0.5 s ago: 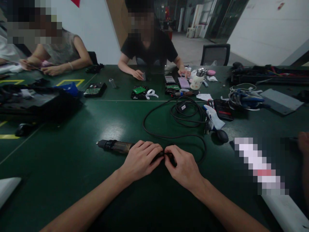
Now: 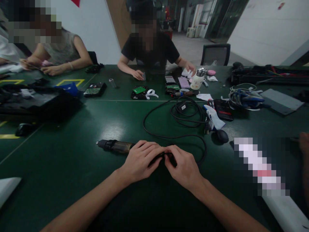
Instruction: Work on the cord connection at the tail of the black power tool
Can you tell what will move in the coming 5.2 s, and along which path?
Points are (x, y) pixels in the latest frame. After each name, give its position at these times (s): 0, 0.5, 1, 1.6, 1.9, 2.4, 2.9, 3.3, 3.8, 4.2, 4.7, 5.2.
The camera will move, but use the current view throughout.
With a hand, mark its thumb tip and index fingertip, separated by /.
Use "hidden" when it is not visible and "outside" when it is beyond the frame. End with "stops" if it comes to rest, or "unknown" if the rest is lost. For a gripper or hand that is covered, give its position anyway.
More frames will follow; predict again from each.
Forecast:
black corded electric screwdriver: (130, 149) (130, 149) (130, 149) (130, 149) (130, 149) (131, 149) (130, 149) (130, 149) (130, 149) (130, 149) (95, 142) (64, 139)
left hand: (160, 157)/(166, 149) (161, 157)/(167, 148) (160, 157)/(168, 148) (160, 157)/(169, 147) (160, 157)/(169, 147) (160, 156)/(168, 146) (160, 157)/(170, 147) (160, 156)/(169, 146) (160, 157)/(169, 146) (160, 155)/(163, 150) (120, 142)/(124, 137) (100, 133)/(103, 128)
right hand: (167, 155)/(165, 154) (168, 155)/(165, 154) (168, 155)/(165, 153) (168, 155)/(165, 154) (168, 156)/(165, 154) (168, 156)/(166, 154) (168, 156)/(167, 155) (168, 156)/(167, 156) (168, 155)/(167, 156) (167, 154)/(163, 155) (173, 155)/(168, 147) (174, 154)/(167, 149)

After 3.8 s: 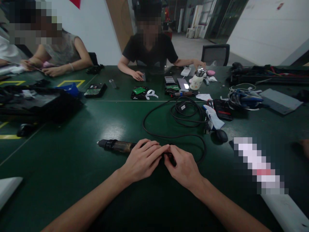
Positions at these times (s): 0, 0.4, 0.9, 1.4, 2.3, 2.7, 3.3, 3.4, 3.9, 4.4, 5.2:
black corded electric screwdriver: (130, 149) (130, 149) (95, 141) (65, 138) (125, 148) (119, 144) (133, 153) (135, 153) (133, 152) (130, 152) (130, 152)
left hand: (160, 156)/(169, 146) (160, 155)/(163, 149) (120, 142)/(124, 137) (100, 133)/(103, 128) (152, 165)/(161, 159) (137, 157)/(142, 143) (159, 159)/(157, 148) (162, 159)/(160, 148) (163, 156)/(166, 147) (160, 154)/(161, 147) (163, 153)/(164, 148)
right hand: (167, 155)/(166, 155) (166, 154)/(163, 154) (173, 155)/(168, 146) (173, 154)/(167, 149) (164, 161)/(159, 156) (164, 159)/(161, 157) (171, 151)/(169, 155) (172, 150)/(170, 154) (170, 153)/(167, 152) (171, 153)/(166, 150) (172, 150)/(170, 151)

